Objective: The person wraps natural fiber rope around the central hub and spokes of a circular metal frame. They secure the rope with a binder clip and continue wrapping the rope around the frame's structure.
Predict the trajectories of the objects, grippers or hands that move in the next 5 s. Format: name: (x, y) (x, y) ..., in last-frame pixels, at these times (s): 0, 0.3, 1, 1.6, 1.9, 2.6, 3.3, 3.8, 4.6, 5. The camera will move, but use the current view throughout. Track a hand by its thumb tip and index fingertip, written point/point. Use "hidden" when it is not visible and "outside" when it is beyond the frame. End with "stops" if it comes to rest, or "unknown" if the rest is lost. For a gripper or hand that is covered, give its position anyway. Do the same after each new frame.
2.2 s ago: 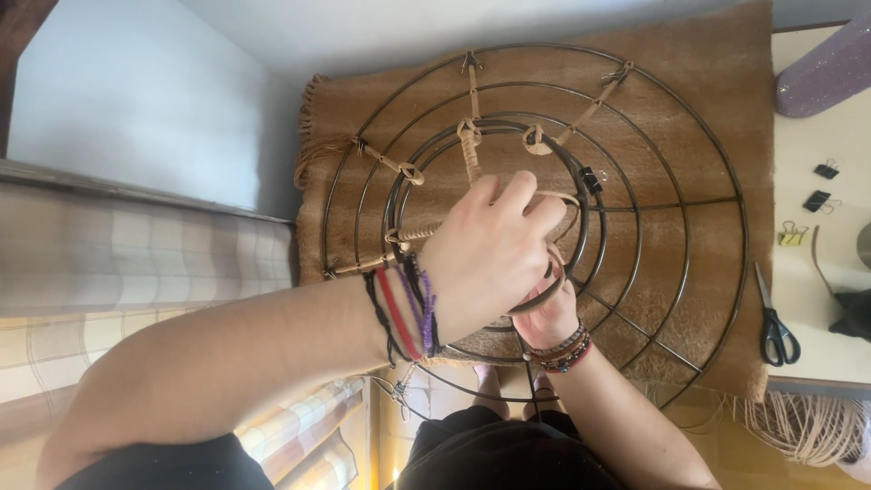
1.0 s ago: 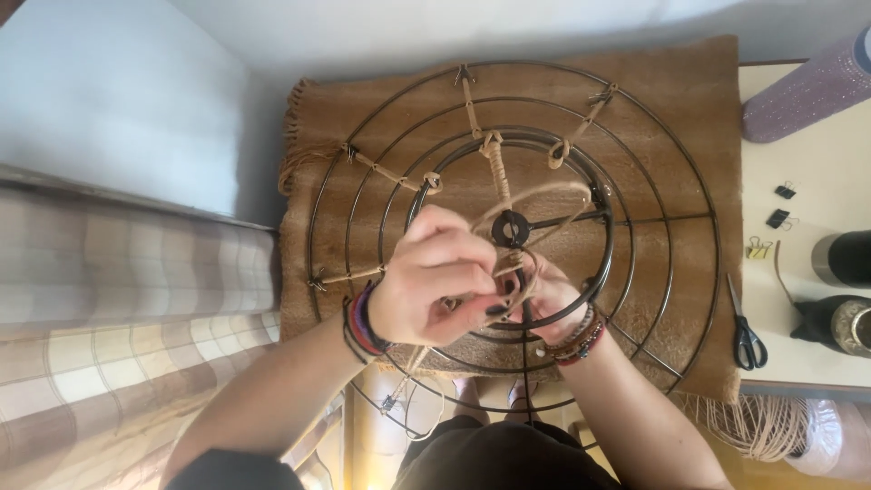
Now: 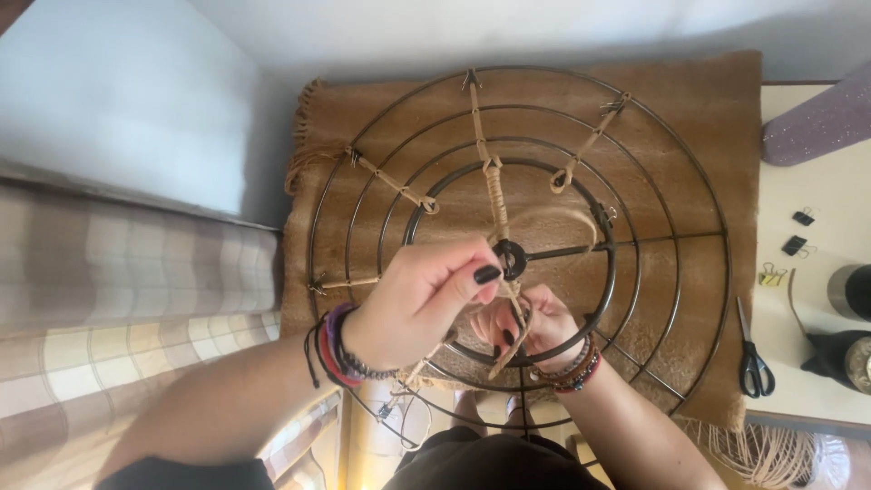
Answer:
long strand of tan fiber rope: (519, 310) (515, 308) (522, 308) (522, 296) (517, 284) (527, 278) (540, 270) (548, 274) (519, 279) (508, 297)
left hand: (489, 266)/(495, 300) (454, 339)/(450, 356) (469, 307)/(474, 322) (465, 331)/(479, 334) (480, 304)/(498, 308) (487, 316)/(503, 326) (516, 285)/(508, 297) (510, 289)/(517, 288) (485, 339)/(464, 351) (486, 328)/(480, 347)
right hand: (515, 309)/(504, 337) (528, 305)/(519, 332) (516, 318)/(491, 311) (500, 301)/(488, 304) (545, 279)/(526, 289) (520, 285)/(522, 294) (553, 294)/(541, 292) (555, 291)/(539, 285) (600, 300)/(564, 320) (581, 301)/(536, 329)

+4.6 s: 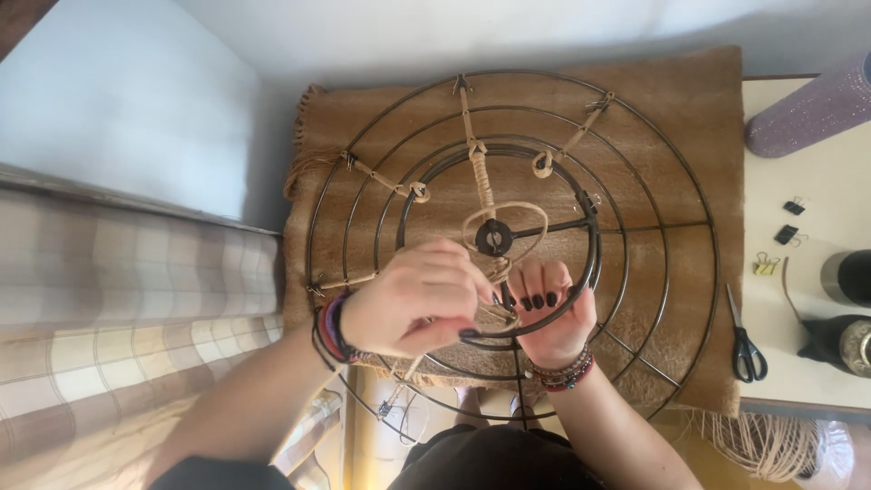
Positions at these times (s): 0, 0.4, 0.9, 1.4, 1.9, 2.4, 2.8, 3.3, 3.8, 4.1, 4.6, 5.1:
long strand of tan fiber rope: (506, 265) (494, 279) (497, 273) (577, 304) (540, 332) (522, 379) (516, 351) (497, 340) (492, 345) (487, 343) (505, 352) (502, 360)
left hand: (474, 320)/(455, 334) (473, 309)/(469, 329) (457, 324)/(456, 331) (455, 322)/(438, 333) (475, 305)/(453, 331) (470, 316)/(450, 336) (468, 332)/(454, 335) (463, 338)/(457, 334) (466, 320)/(451, 324) (454, 315)/(436, 329) (456, 315)/(431, 328) (467, 315)/(443, 324)
right hand: (585, 284)/(553, 305) (568, 286)/(526, 315) (534, 255)/(529, 247) (729, 348)/(714, 348) (596, 290)/(609, 269) (678, 389)/(722, 306) (772, 349)/(771, 352) (740, 335)/(725, 338) (706, 297)/(714, 254) (778, 298)/(753, 321) (666, 292)/(655, 268) (608, 288)/(614, 277)

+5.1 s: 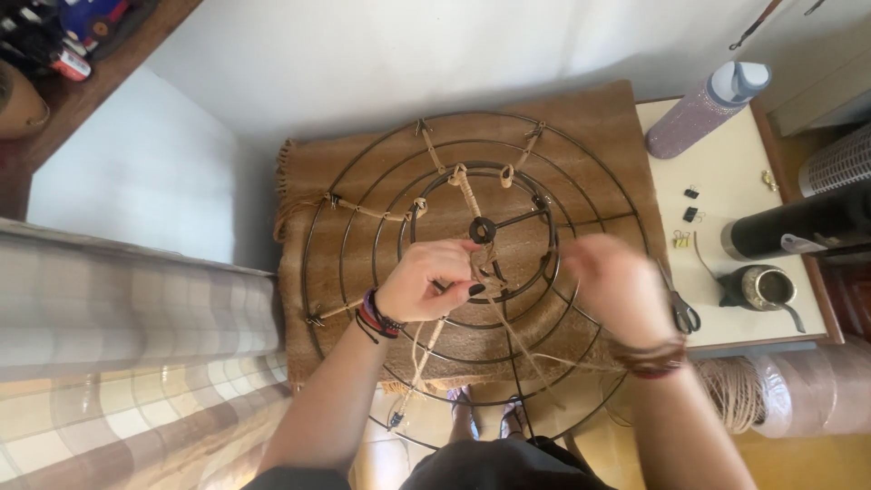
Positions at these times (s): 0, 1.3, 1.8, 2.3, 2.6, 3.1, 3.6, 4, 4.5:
right hand: (573, 260)/(575, 252) (600, 253)/(611, 212) (635, 259)/(627, 234) (680, 240)/(669, 216) (699, 244)/(695, 245) (585, 254)/(587, 213) (561, 246)/(554, 224) (593, 243)/(572, 228) (682, 234)/(673, 226)

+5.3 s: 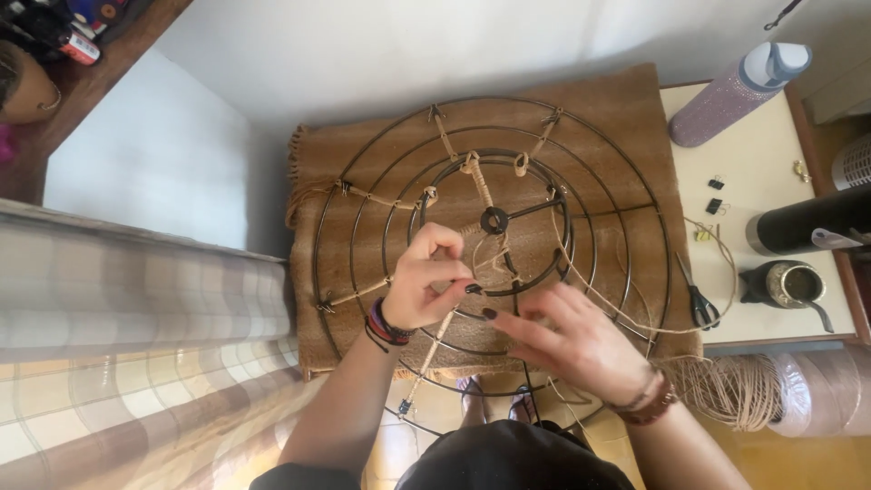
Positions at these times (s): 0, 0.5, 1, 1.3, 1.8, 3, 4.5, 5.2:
long strand of tan fiber rope: (506, 265) (516, 303) (513, 275) (524, 287) (528, 312) (528, 344) (559, 324) (532, 315)
left hand: (473, 281)/(465, 286) (476, 267)/(470, 280) (467, 272)/(470, 277) (468, 268)/(463, 285) (478, 270)/(463, 284) (469, 274)/(463, 285) (493, 273)/(464, 291) (487, 286)/(459, 296)
right hand: (515, 342)/(496, 316) (519, 237)/(520, 233) (585, 257)/(584, 246) (614, 263)/(600, 245) (542, 240)/(549, 240) (719, 253)/(671, 223) (620, 339)/(600, 329) (565, 249)/(579, 243)

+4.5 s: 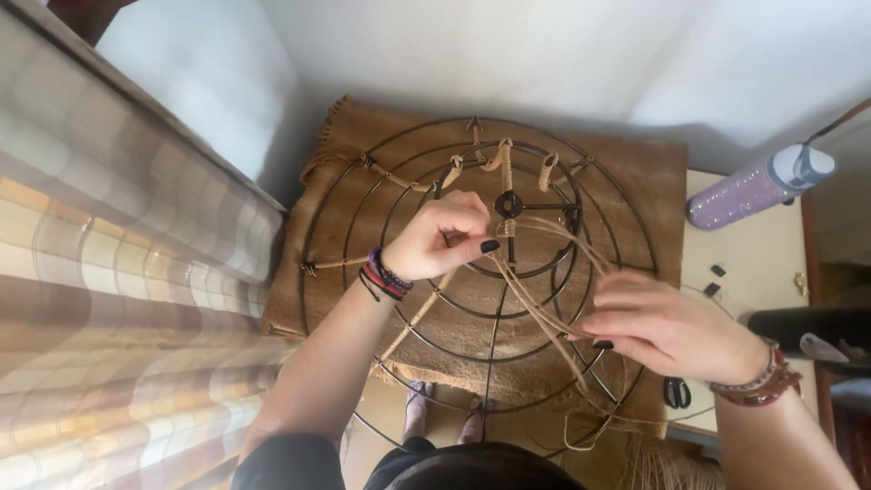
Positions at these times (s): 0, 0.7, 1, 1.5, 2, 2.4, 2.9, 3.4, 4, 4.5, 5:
long strand of tan fiber rope: (542, 313) (516, 306) (505, 300) (514, 310) (506, 298) (501, 300) (492, 330) (528, 296) (549, 271) (524, 272) (509, 272)
left hand: (493, 241)/(458, 253) (482, 256)/(451, 262) (475, 256)/(451, 264) (473, 256)/(449, 263) (475, 255)/(449, 261) (471, 254)/(449, 261) (470, 255)/(446, 266) (463, 255)/(448, 263) (464, 241)/(452, 262) (441, 216)/(430, 239) (471, 228)/(497, 203)
right hand: (597, 346)/(579, 335) (564, 257)/(579, 255) (621, 256)/(629, 250) (559, 257)/(578, 214) (528, 230)/(540, 240) (531, 244)/(541, 238) (524, 397)/(518, 386) (590, 314)/(607, 294) (651, 299)/(635, 308) (577, 234)/(557, 223) (527, 333)/(525, 293)

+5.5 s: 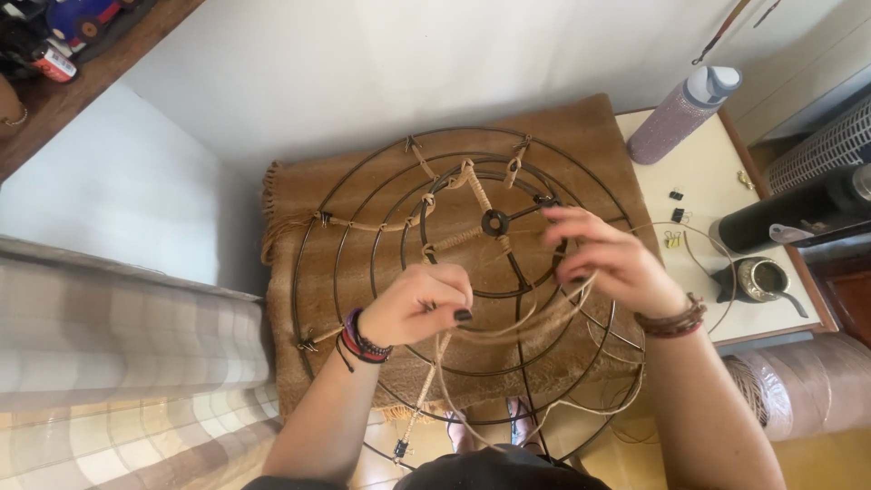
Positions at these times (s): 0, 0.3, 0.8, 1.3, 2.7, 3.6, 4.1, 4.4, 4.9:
long strand of tan fiber rope: (524, 329) (541, 324) (542, 337) (543, 334) (535, 349) (538, 349) (514, 346) (516, 344) (517, 311)
left hand: (469, 314)/(452, 328) (453, 277)/(488, 260) (455, 278)/(468, 306) (457, 285)/(482, 279) (447, 284)/(477, 302) (437, 290)/(460, 277) (437, 295)/(461, 272) (441, 284)/(466, 260) (466, 272)/(475, 262)
right hand: (565, 276)/(559, 280) (618, 403)/(612, 361) (619, 280)/(572, 295) (611, 289)/(620, 236) (601, 337)/(582, 313) (622, 283)/(569, 305) (544, 278)/(558, 252) (579, 283)/(553, 249) (587, 298)/(574, 239)

